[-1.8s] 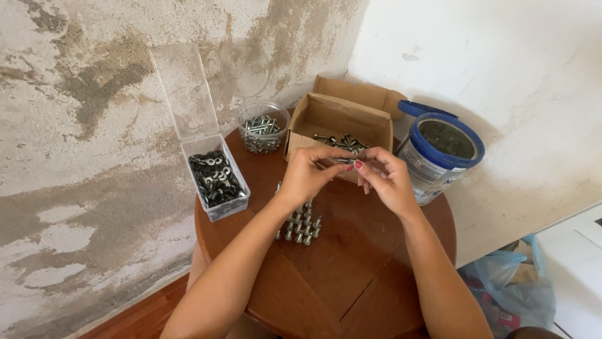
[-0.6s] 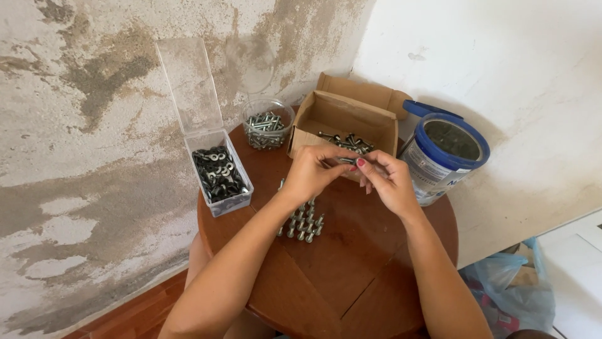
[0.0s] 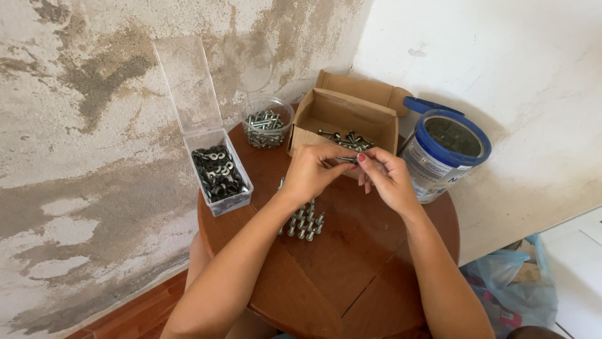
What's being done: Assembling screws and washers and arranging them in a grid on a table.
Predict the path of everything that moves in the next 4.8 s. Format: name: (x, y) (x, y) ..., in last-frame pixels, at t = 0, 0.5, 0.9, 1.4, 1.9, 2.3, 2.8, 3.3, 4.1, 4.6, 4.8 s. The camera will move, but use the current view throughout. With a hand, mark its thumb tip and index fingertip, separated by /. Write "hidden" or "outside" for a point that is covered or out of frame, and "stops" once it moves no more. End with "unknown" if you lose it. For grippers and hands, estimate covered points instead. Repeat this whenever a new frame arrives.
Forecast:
metal and black rubber washer: (339, 159) (341, 162) (355, 158) (363, 153) (359, 152) (360, 152) (359, 153) (360, 153) stops
right hand: (361, 156)/(354, 163) (361, 155)/(355, 174) (367, 152)/(361, 161) (355, 168)/(346, 163) (355, 164)/(349, 159) (354, 165)/(352, 164) (354, 168)/(348, 168) (354, 167)/(348, 168) (357, 166)/(346, 160) (351, 173)/(349, 163) (355, 169)/(348, 165)

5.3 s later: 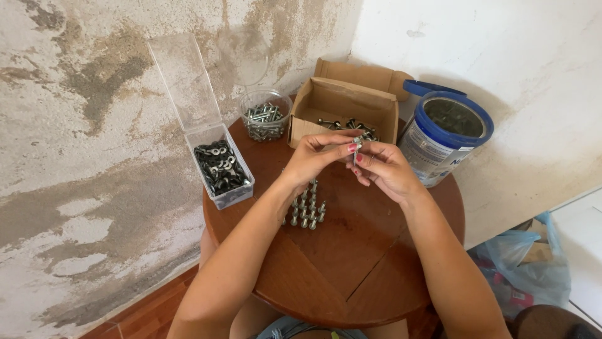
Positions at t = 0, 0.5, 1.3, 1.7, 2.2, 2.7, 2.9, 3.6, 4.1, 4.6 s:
left hand: (358, 147)/(358, 136) (359, 148)/(359, 138) (356, 149)/(356, 138) (357, 152)/(358, 141) (358, 153)/(360, 143) (355, 152)/(357, 141) (356, 155)/(358, 144) (355, 153)/(357, 142) (344, 136)/(340, 120) (340, 128)/(332, 109)
right hand: (355, 155)/(348, 153) (355, 155)/(349, 151) (355, 157)/(344, 148) (354, 160)/(344, 149) (347, 165)/(348, 158) (351, 162)/(344, 155) (348, 166)/(350, 159) (350, 165)/(344, 154) (358, 148)/(355, 149) (359, 147)/(360, 140)

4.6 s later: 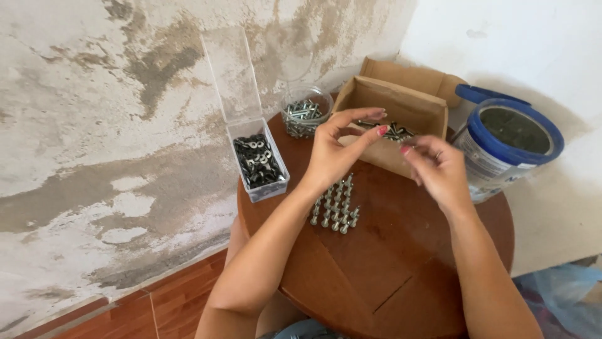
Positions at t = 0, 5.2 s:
left hand: (389, 130)/(383, 110) (202, 203)/(192, 201)

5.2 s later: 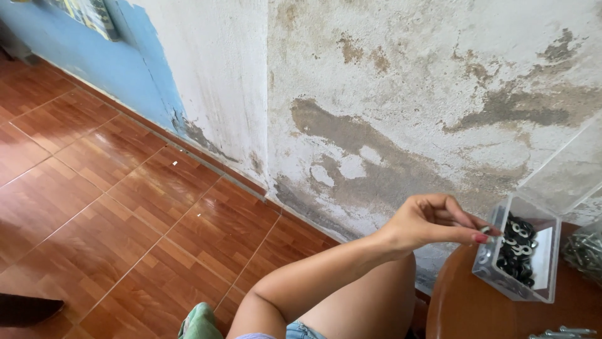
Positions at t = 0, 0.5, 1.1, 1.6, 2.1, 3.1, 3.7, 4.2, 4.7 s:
silver hex-head screw: hidden hidden (453, 277) (438, 268) (448, 272) outside outside outside outside
metal and black rubber washer: (485, 230) (382, 235) (410, 249) (421, 260) (435, 271) outside outside outside outside
left hand: (473, 242)/(464, 231) (374, 242)/(387, 224) (402, 260)/(412, 243) (410, 268)/(423, 249) (425, 276)/(441, 257) outside outside outside outside

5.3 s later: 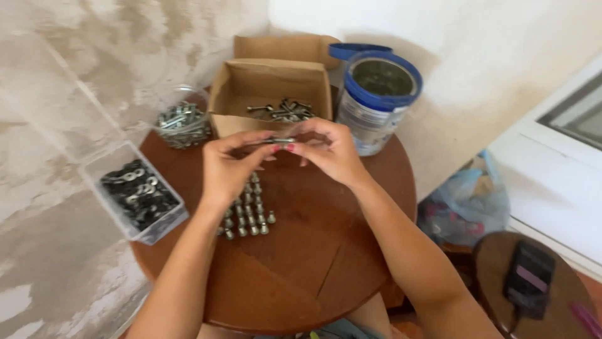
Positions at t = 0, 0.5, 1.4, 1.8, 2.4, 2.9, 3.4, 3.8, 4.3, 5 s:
right hand: (287, 146)/(290, 130) (292, 141)/(288, 139) (298, 136)/(293, 141) (290, 142)/(289, 135) (288, 146)/(291, 132) (293, 134)/(292, 153) (288, 142)/(288, 132) (291, 135)/(288, 151) (287, 141)/(286, 136) (290, 137)/(287, 147)

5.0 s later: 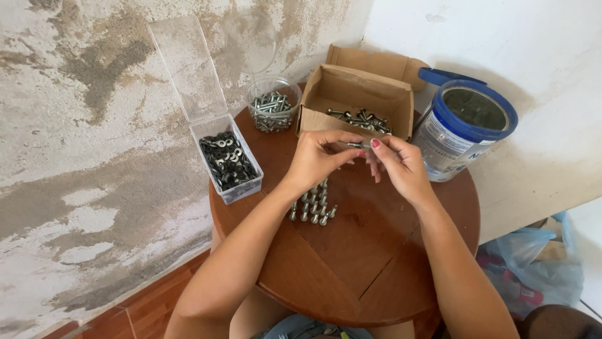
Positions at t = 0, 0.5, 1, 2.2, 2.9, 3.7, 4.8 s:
metal and black rubber washer: (350, 144) (351, 148) (347, 143) (350, 148) (348, 147) (346, 146) (368, 137)
left hand: (362, 154)/(362, 138) (362, 159)/(365, 143) (357, 153)/(361, 137) (362, 159)/(365, 144) (360, 158)/(363, 141) (361, 157)/(364, 140) (367, 142)/(367, 134)
right hand: (374, 142)/(367, 151) (374, 139)/(367, 165) (372, 146)/(368, 145) (375, 140)/(367, 166) (373, 146)/(365, 148) (372, 147)/(364, 148) (375, 152)/(357, 155)

